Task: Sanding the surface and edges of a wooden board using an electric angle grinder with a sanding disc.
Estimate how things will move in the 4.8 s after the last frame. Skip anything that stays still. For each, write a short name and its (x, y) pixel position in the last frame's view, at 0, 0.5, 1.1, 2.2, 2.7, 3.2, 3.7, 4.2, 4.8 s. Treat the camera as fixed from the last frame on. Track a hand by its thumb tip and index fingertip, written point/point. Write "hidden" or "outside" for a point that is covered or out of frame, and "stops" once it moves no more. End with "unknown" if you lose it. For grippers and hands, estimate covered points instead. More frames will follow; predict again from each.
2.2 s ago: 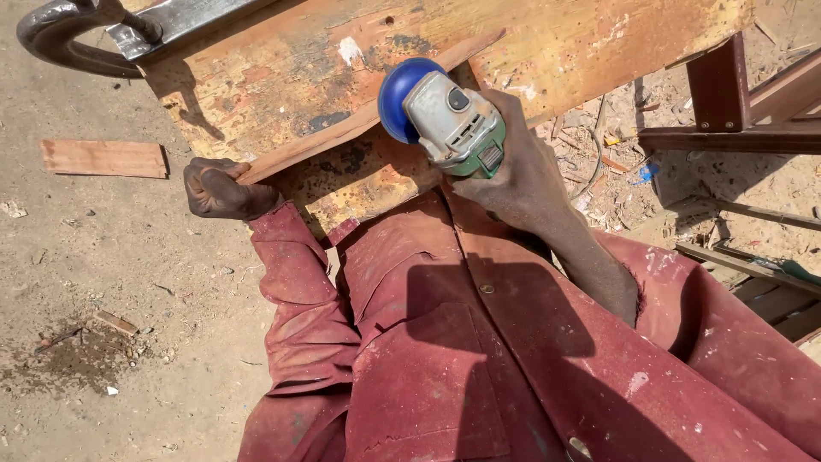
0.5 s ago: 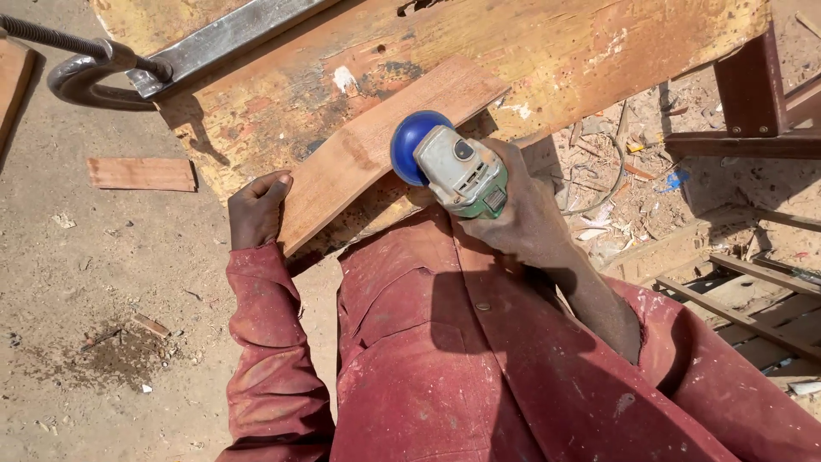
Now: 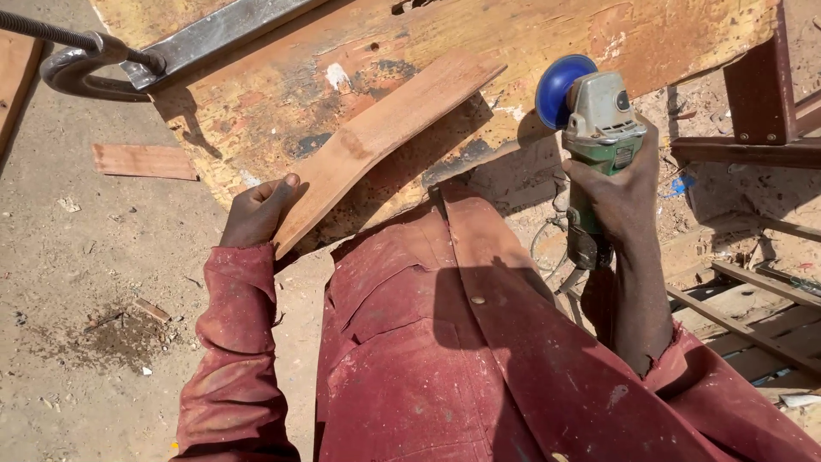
green angle grinder with blue disc: (599, 135) (557, 167) (568, 58) (571, 178) (437, 172) (469, 152) (427, 120) (437, 143) (479, 145)
thin curved wooden board: (378, 135) (414, 174) (388, 173) (344, 141) (366, 162) (365, 164) (358, 169) (362, 164) (366, 157)
left hand: (306, 176)/(301, 187) (373, 288)/(371, 250) (321, 273)/(359, 289) (314, 197)/(318, 185) (291, 216)/(280, 206) (300, 219)/(289, 210) (292, 209)/(282, 227) (289, 205)/(268, 207) (290, 219)/(265, 209)
right hand: (563, 162)/(622, 107) (530, 206)/(572, 136) (545, 98)/(589, 32) (541, 207)/(587, 162) (437, 213)/(454, 150) (458, 190)/(486, 138) (426, 165)/(447, 107) (433, 190)/(459, 128) (477, 186)/(500, 131)

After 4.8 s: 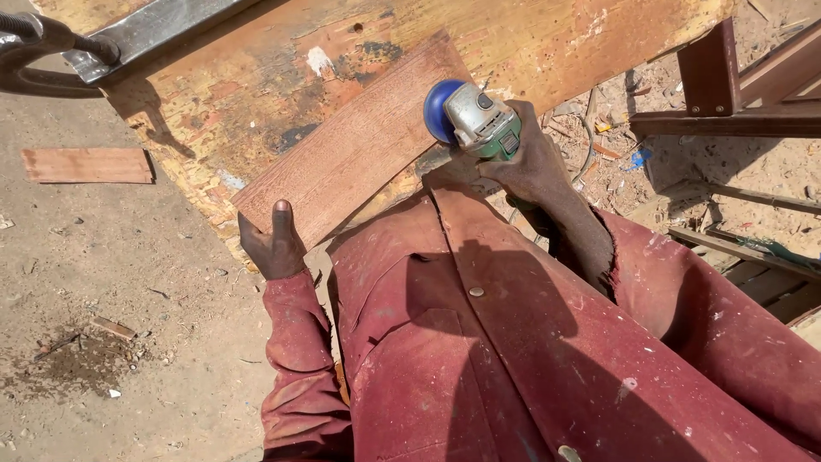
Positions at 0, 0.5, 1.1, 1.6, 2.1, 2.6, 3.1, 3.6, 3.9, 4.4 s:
green angle grinder with blue disc: (484, 126) (485, 81) (502, 75) (508, 119) (583, 113) (606, 137) (501, 159) (477, 151) (528, 65) (465, 106)
thin curved wooden board: (355, 144) (356, 144) (367, 149) (361, 143) (368, 141) (389, 135) (389, 163) (379, 176) (386, 170) (370, 184)
left hand: (279, 216)/(249, 207) (277, 197)/(238, 207) (285, 204)/(260, 194) (280, 201)/(252, 191) (282, 195)/(237, 203) (347, 250)/(283, 162) (357, 292)/(298, 210) (351, 289)/(315, 216) (346, 293)/(332, 234) (328, 300)/(345, 248)
right hand: (483, 169)/(504, 110) (480, 128)/(509, 66) (500, 123)/(523, 63) (513, 166)/(528, 110) (559, 143)/(597, 102) (575, 168)/(623, 121) (506, 212)/(513, 124) (500, 217)/(497, 112) (536, 125)/(550, 35) (494, 164)/(481, 73)

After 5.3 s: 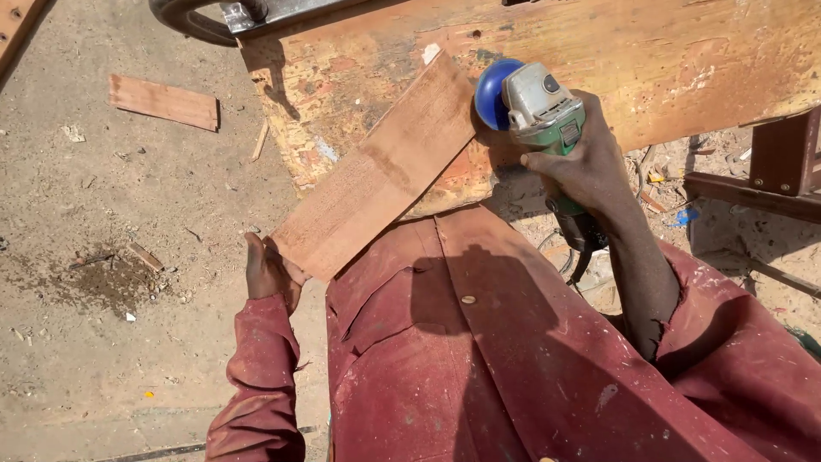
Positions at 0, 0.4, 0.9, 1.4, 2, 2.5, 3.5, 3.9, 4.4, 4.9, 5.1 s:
green angle grinder with blue disc: (545, 115) (456, 154) (445, 108) (457, 99) (491, 156) (479, 123) (427, 170) (517, 170) (511, 165) (419, 184) (533, 124)
thin curved wooden board: (382, 169) (371, 145) (368, 148) (359, 147) (365, 144) (366, 148) (371, 141) (385, 145) (373, 145) (357, 145) (359, 135)
left hand: (246, 248)/(272, 248) (265, 190)/(265, 190) (254, 170)/(235, 179) (243, 162)/(240, 159) (245, 161)/(246, 154) (246, 159)/(246, 152) (301, 219)/(250, 144) (302, 245)/(267, 155) (290, 268)/(280, 184) (279, 258)/(291, 196) (276, 248)/(298, 202)
right hand: (523, 161)/(562, 98) (451, 198)/(474, 135) (431, 151)/(468, 95) (440, 141)/(478, 80) (468, 195)/(508, 148) (461, 167)/(499, 121) (425, 214)/(452, 162) (488, 207)/(532, 163) (492, 219)/(536, 148) (431, 243)/(447, 162) (508, 176)/(556, 107)

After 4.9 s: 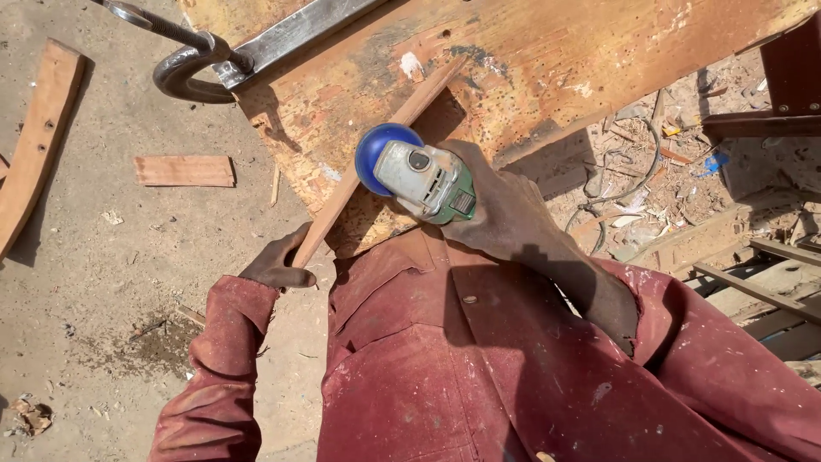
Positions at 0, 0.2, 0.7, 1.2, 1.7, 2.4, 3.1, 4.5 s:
green angle grinder with blue disc: (423, 177) (517, 94) (429, 93) (610, 102) (627, 103) (652, 103) (471, 162) (457, 103)
thin curved wooden board: (363, 164) (364, 155) (350, 156) (252, 276) (241, 165) stops
thin curved wooden board: hidden hidden hidden hidden outside outside (395, 143) (381, 156)
left hand: (313, 282)/(313, 224) (308, 275)/(320, 228) (292, 264)/(324, 243) (306, 332)/(307, 329) outside outside (296, 169)/(284, 192) (289, 171)/(294, 198)
right hand: (447, 229)/(444, 150) (505, 148)/(535, 72) (437, 152)/(453, 59) (575, 137)/(626, 82) (590, 135)/(648, 93) (609, 132)/(672, 99) (469, 204)/(489, 136) (450, 148)/(478, 98)

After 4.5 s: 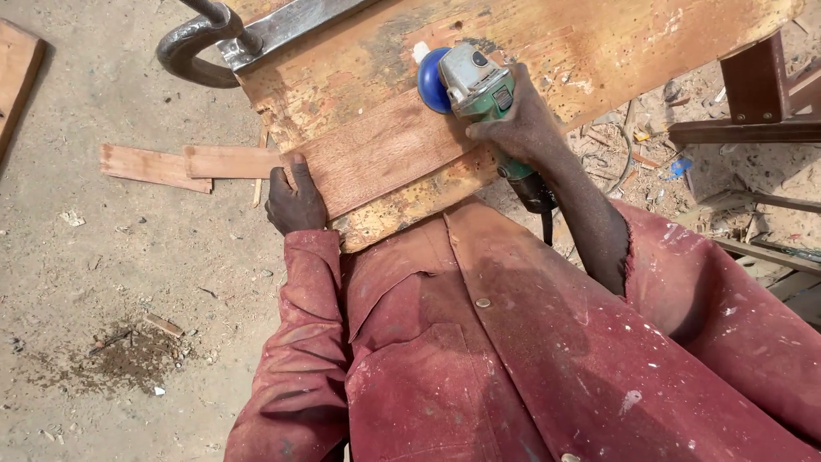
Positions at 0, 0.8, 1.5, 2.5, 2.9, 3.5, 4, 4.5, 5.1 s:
green angle grinder with blue disc: (477, 87) (545, 112) (496, 145) (541, 69) (443, 127) (410, 119) (440, 122) (411, 151) (413, 121)
thin curved wooden board: (389, 144) (405, 131) (403, 131) (406, 132) (390, 138) (377, 148) (389, 140) (375, 148) (379, 146)
left hand: (295, 156)/(297, 186) (295, 148)/(294, 176) (294, 149)/(295, 175) (293, 147)/(292, 185) (280, 151)/(296, 178) (274, 149)/(295, 173) (276, 150)/(295, 174) (278, 159)/(299, 169) (270, 159)/(295, 163)
right hand: (470, 132)/(497, 83) (527, 151)/(558, 111) (481, 184)/(514, 134) (524, 104)/(556, 61) (446, 173)/(463, 115) (427, 163)/(430, 101) (440, 174)/(456, 111) (432, 195)/(428, 129) (430, 170)/(435, 101)

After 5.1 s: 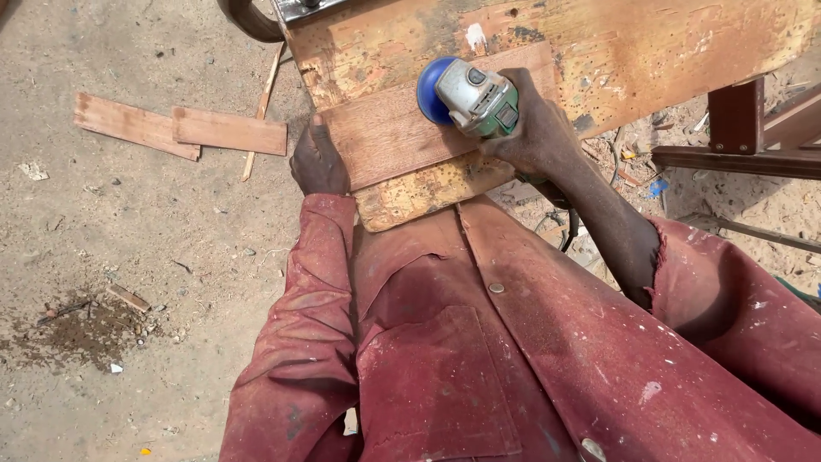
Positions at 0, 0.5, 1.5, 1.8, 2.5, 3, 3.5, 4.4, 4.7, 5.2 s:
green angle grinder with blue disc: (475, 99) (468, 116) (713, 176) (694, 180) (566, 141) (582, 108) (588, 88) (585, 127) (517, 153) (568, 153)
thin curved wooden board: (421, 123) (418, 123) (471, 124) (460, 119) (454, 135) (460, 132) (469, 127) (472, 127) (452, 130) (457, 135)
left hand: (315, 120)/(333, 130) (316, 119)/(329, 121) (359, 130)/(350, 135) (346, 162)/(348, 124) (343, 135)/(343, 132) (339, 125)/(345, 157) (347, 126)/(354, 159) (350, 125)/(354, 159) (333, 137)/(346, 135) (327, 143)/(335, 134)
right hand: (485, 150)/(499, 80) (483, 166)/(492, 100) (676, 191)/(723, 176) (659, 194)/(701, 178) (548, 174)/(585, 133) (568, 151)/(599, 112) (577, 125)/(606, 87) (569, 164)/(603, 127) (509, 191)/(537, 144) (550, 188)/(588, 151)

